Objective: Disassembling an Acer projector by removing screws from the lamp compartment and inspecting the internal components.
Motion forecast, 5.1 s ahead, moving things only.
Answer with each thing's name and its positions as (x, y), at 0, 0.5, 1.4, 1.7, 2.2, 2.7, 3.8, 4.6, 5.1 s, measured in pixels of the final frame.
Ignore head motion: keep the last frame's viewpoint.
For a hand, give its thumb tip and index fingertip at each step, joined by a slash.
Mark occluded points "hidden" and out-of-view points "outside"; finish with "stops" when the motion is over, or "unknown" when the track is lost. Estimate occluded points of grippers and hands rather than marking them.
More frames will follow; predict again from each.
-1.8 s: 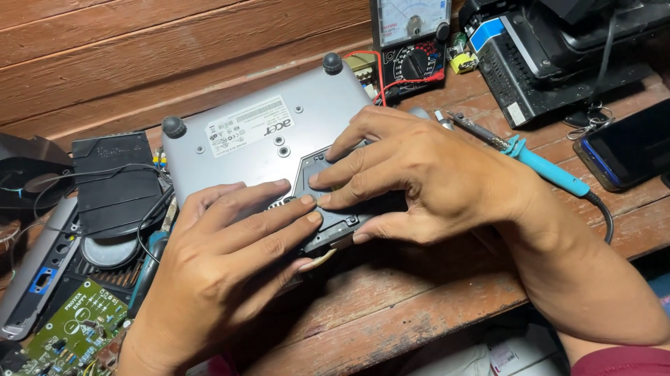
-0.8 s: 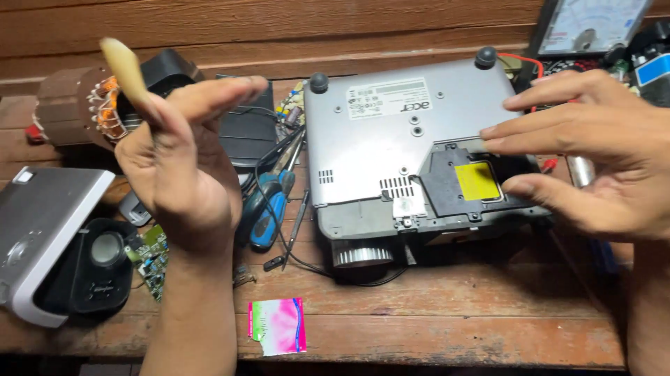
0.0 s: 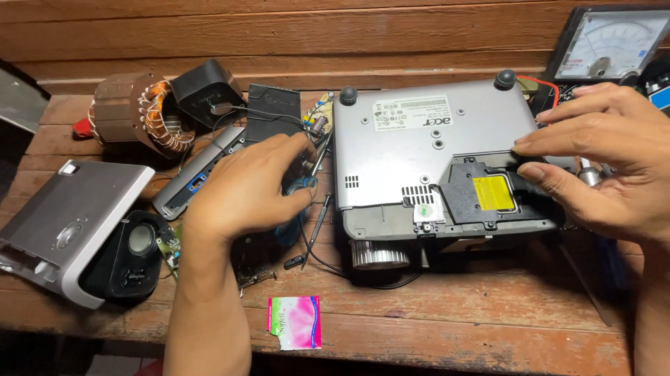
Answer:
small silver precision screwdriver: (317, 229) hidden hidden (297, 157) (544, 186) (595, 93) (531, 113) (504, 120) (510, 114)
left hand: (304, 193)/(307, 162) (325, 216)/(314, 195) (322, 192)/(321, 179) (285, 141)/(295, 144) (554, 193)/(568, 175) (483, 231)/(477, 182) (474, 243)/(457, 208) (472, 237)/(456, 205) (474, 237)/(459, 202)
right hand: (521, 166)/(524, 152) (521, 154)/(531, 150) (523, 153)/(533, 151) (531, 151)/(540, 145) (515, 197)/(531, 151) (545, 109)/(639, 33) (503, 126)/(580, 71) (490, 117)/(531, 93) (490, 113)/(548, 88)

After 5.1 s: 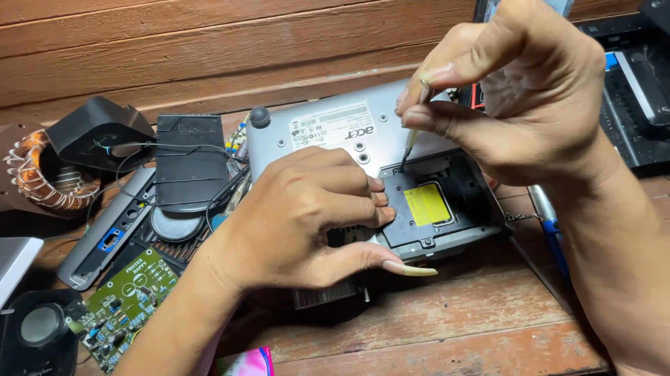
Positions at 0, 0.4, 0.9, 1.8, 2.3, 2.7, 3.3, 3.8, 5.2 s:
small silver precision screwdriver: (416, 123) (419, 127) (427, 125) (419, 131) (422, 127) (421, 128) (415, 128) (501, 93) (474, 192)
left hand: (404, 268)/(386, 225) (402, 268)/(385, 226) (402, 271)/(387, 227) (403, 271)/(386, 226) (403, 270)/(386, 225) (318, 175)/(370, 197) (322, 168)/(367, 201) (371, 227)/(395, 229) (380, 237)/(369, 235)
right hand: (401, 121)/(453, 87) (411, 121)/(464, 91) (410, 120)/(478, 92) (396, 127)/(462, 104) (399, 127)/(461, 96) (398, 120)/(461, 96) (394, 127)/(448, 96) (482, 105)/outside (460, 209)/(534, 136)

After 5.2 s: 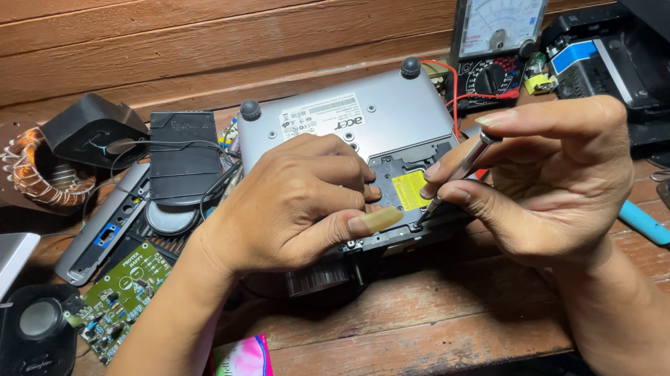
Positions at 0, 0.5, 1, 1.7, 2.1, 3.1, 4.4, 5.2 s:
silver Acer projector: (356, 174) (356, 174) (356, 174) (356, 174) (356, 174) (356, 174) (372, 179) (363, 177)
small silver precision screwdriver: (457, 175) (457, 175) (456, 199) (439, 201) (442, 209) (461, 204) (507, 215) (508, 254)
left hand: (368, 220)/(360, 221) (365, 221)/(357, 221) (368, 223)/(367, 221) (375, 231)/(374, 225) (380, 235)/(377, 226) (386, 241)/(382, 227) (315, 187)/(334, 189) (291, 183)/(320, 194)
right hand: (445, 193)/(512, 119) (444, 189)/(510, 118) (471, 193)/(486, 175) (462, 208)/(457, 189) (455, 230)/(487, 198) (481, 219)/(490, 196) (469, 233)/(477, 184) (462, 221)/(458, 196)

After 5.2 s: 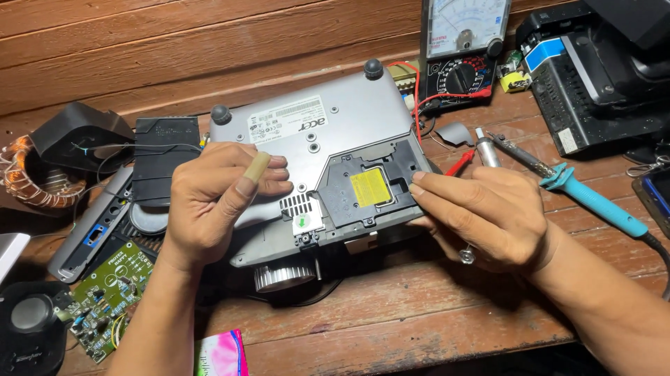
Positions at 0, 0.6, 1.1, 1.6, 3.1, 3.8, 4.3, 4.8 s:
silver Acer projector: (320, 173) (314, 177) (317, 178) (311, 178) (284, 190) (295, 179) (291, 153) (300, 148)
small silver precision screwdriver: (461, 247) (436, 258) (437, 262) (444, 253) (527, 190) (472, 209) (488, 212) (490, 217)
left hand: (252, 180)/(286, 191) (257, 179)/(288, 193) (264, 185)/(294, 197) (262, 185)/(289, 196) (261, 218)/(276, 206) (261, 258)/(269, 176) (236, 214)/(247, 148) (236, 196)/(237, 143)
right hand: (419, 215)/(414, 191) (414, 229)/(410, 193) (419, 228)/(416, 202) (414, 221)/(415, 195) (506, 180)/(472, 133) (436, 185)/(464, 195) (434, 192)/(447, 170) (439, 195)/(440, 165)

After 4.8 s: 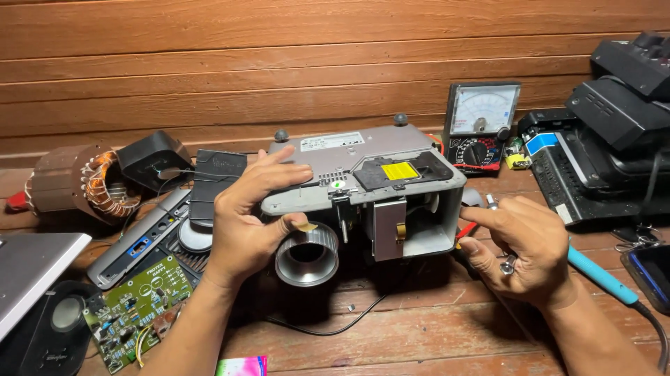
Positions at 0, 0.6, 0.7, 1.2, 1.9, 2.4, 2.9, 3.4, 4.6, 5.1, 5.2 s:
silver Acer projector: (361, 188) (360, 186) (360, 187) (362, 190) (363, 194) (368, 199) (368, 203) stops
small silver precision screwdriver: (507, 263) (521, 266) (535, 267) (574, 258) (547, 213) (521, 215) (504, 219) (491, 234) (488, 214) (508, 208) (511, 204)
long black-handled screwdriver: (496, 295) (496, 295) (496, 295) (496, 295) (496, 295) (496, 295) (496, 295) (480, 299) (479, 273) (476, 262) (476, 262)
left hand: (306, 219)/(306, 179) (307, 220)/(307, 180) (307, 219)/(307, 180) (314, 233)/(310, 187) (323, 257)/(315, 206) (338, 281)/(334, 224) (336, 282)/(333, 228) (338, 283)/(332, 226) (332, 291)/(331, 234) (336, 322)/(348, 243) (365, 299)/(365, 235)
right hand: (465, 240)/(464, 217) (493, 247)/(466, 216) (515, 245)/(468, 215) (592, 246)/(505, 203) (537, 217)/(520, 191) (490, 208)/(501, 193) (481, 225)/(476, 198) (472, 258)/(472, 227) (463, 235)/(484, 206) (491, 236)/(494, 193) (485, 232)/(495, 187)

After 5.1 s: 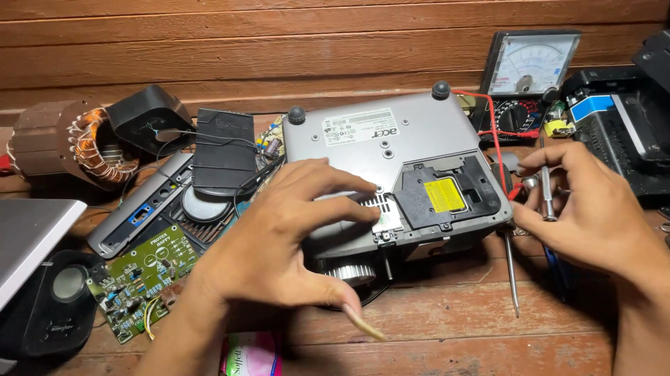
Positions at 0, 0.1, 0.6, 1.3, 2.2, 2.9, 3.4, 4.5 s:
small silver precision screwdriver: (546, 183) (553, 179) (565, 182) (582, 190) (587, 212) (541, 225) (554, 219) (529, 202)
left hand: (361, 314)/(373, 222) (393, 288)/(393, 214) (383, 230)/(411, 218) (377, 226)/(408, 215) (381, 233)/(410, 220) (393, 253)/(411, 221) (396, 254)/(411, 220) (389, 246)/(412, 219)
right hand: (522, 213)/(532, 165) (519, 209)/(536, 158) (512, 199)/(549, 154) (531, 203)/(538, 147) (552, 202)/(526, 177) (484, 234)/(490, 207) (504, 250)/(495, 194) (489, 237)/(489, 167)

